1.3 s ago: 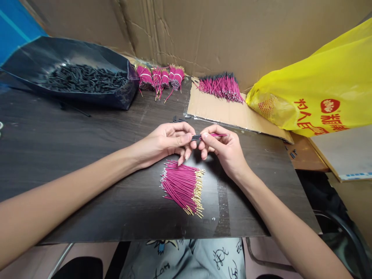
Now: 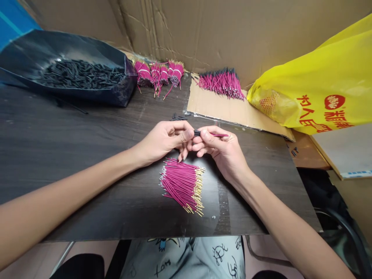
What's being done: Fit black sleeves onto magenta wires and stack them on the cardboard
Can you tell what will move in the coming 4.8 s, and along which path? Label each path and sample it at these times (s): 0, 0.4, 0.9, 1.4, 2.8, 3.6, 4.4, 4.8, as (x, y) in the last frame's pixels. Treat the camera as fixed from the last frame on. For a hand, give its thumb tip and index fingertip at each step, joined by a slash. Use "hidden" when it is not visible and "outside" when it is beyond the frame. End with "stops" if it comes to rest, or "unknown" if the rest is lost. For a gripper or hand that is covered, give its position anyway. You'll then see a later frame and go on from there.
bunch of magenta wires with black sleeves: (210, 134) (211, 131) (200, 130) (196, 134) (231, 80) (205, 109) (235, 82) (232, 82)
left hand: (200, 135)/(193, 142) (198, 136)/(192, 142) (192, 133)/(182, 145) (195, 133)/(181, 144) (190, 134)/(187, 149) (179, 125)/(179, 132) (181, 131)/(181, 137) (182, 133)/(182, 139)
right hand: (200, 133)/(198, 134) (201, 131)/(200, 132) (209, 125)/(207, 122) (201, 138)/(199, 141) (232, 78)/(232, 80) (214, 106)/(215, 107) (235, 77)/(235, 81) (233, 80)/(232, 79)

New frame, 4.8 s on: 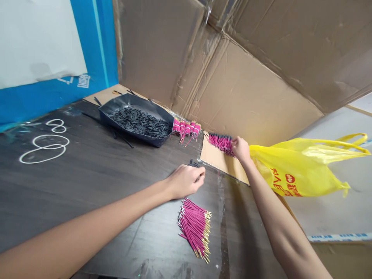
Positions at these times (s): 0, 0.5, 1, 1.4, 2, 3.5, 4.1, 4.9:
left hand: (202, 177)/(200, 182) (202, 178)/(200, 181) (201, 179)/(200, 181) (202, 179)/(201, 182) (202, 180)/(201, 182) (199, 168)/(198, 170) (202, 169)/(200, 170) (208, 173)/(206, 175)
right hand: (233, 144)/(232, 143) (232, 143)/(231, 144) (230, 140)/(231, 144) (232, 138)/(232, 144) (231, 137)/(232, 142) (210, 178)/(208, 181) (211, 179)/(208, 181) (215, 179)/(213, 175)

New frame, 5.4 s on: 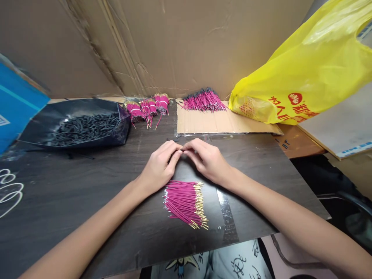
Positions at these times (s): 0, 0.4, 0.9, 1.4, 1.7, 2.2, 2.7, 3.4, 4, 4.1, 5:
small bunch of black sleeves: (184, 149) (186, 148) hidden hidden hidden (185, 152) (185, 152) (185, 153) (197, 142) (195, 144) (201, 153)
small bunch of gold-tipped magenta wires: hidden hidden hidden hidden hidden hidden hidden hidden (183, 182) (184, 182) (182, 167)
left hand: (181, 152)/(184, 157) (182, 153)/(185, 148) (178, 158)/(190, 149) (181, 155)/(186, 147) (181, 155)/(183, 154) (184, 157)/(185, 155) (181, 154)/(182, 157) (185, 153)/(179, 166) (193, 184)/(190, 187) (192, 183)/(189, 188) (186, 169)/(183, 172)
right hand: (186, 154)/(184, 155) (190, 149)/(189, 151) (183, 152)/(184, 151) (184, 154)/(185, 153) (184, 156)/(185, 153) (186, 152)/(188, 153) (186, 155)/(185, 154) (186, 156)/(188, 154) (199, 144)/(199, 143) (198, 145)/(198, 145) (201, 155)/(202, 153)

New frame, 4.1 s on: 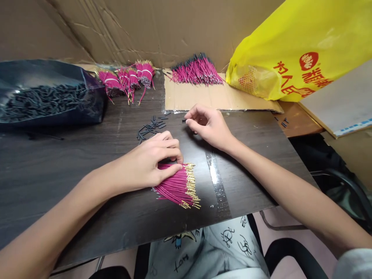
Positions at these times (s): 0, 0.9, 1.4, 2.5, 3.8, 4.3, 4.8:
small bunch of black sleeves: (184, 121) (190, 130) (186, 129) (184, 135) (185, 139) stops
small bunch of gold-tipped magenta wires: (171, 164) (169, 147) (167, 142) (167, 145) (164, 145) stops
left hand: (181, 164)/(178, 169) (174, 149)/(170, 153) (175, 141)/(172, 146) stops
right hand: (188, 122)/(187, 122) (190, 132)/(192, 131) (185, 131)/(190, 129) (184, 138)/(188, 134) (186, 143)/(189, 139) (182, 142)/(188, 138) (187, 140)/(189, 139)

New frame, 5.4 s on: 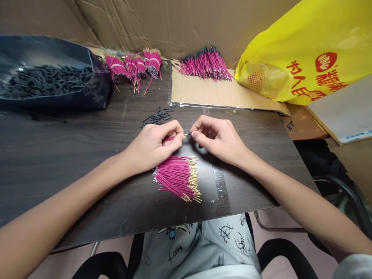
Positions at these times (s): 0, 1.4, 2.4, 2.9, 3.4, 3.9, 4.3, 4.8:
small bunch of gold-tipped magenta wires: (170, 138) (167, 135) (182, 134) (182, 137) (171, 140) (171, 139) (170, 141) (174, 141)
left hand: (183, 138)/(179, 143) (184, 135)/(181, 141) (191, 131)/(181, 139) (188, 135)/(181, 144) (187, 139)/(182, 147) (188, 137)/(184, 146) (187, 141)/(183, 148) (191, 143)/(184, 150)
right hand: (194, 136)/(193, 139) (190, 135)/(191, 134) (191, 132)/(190, 131) (193, 136)/(191, 135) (194, 143)/(190, 139) (193, 140)/(190, 138) (194, 145)/(191, 139) (196, 146)/(191, 140)

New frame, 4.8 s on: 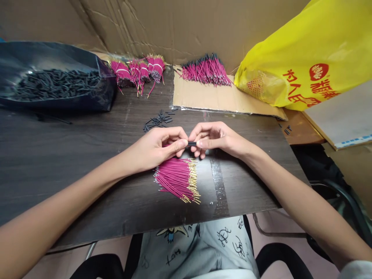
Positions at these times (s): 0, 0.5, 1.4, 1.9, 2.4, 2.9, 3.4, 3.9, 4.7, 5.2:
small bunch of black sleeves: (192, 144) (191, 141) (188, 138) (187, 138) (186, 131) (184, 131) (167, 111) (167, 112) (172, 117) (164, 110)
small bunch of gold-tipped magenta wires: (176, 143) (172, 142) (182, 151) (178, 156) (177, 151) (177, 150) (174, 134) (175, 135) (181, 136) (172, 129)
left hand: (191, 145)/(184, 151) (190, 143)/(185, 150) (191, 143)/(188, 156) (194, 146)/(190, 157) (192, 140)/(185, 154) (191, 140)/(184, 152) (177, 118)/(181, 125) (177, 118)/(186, 124) (178, 121)/(182, 109) (167, 112)/(169, 104)
right hand: (197, 148)/(191, 142) (195, 147)/(191, 141) (186, 140)/(191, 136) (185, 135)/(190, 136) (190, 133)/(189, 129) (189, 134)/(185, 129) (176, 141)/(177, 140) (172, 137)/(174, 147) (177, 136)/(180, 148) (172, 142)/(173, 145)

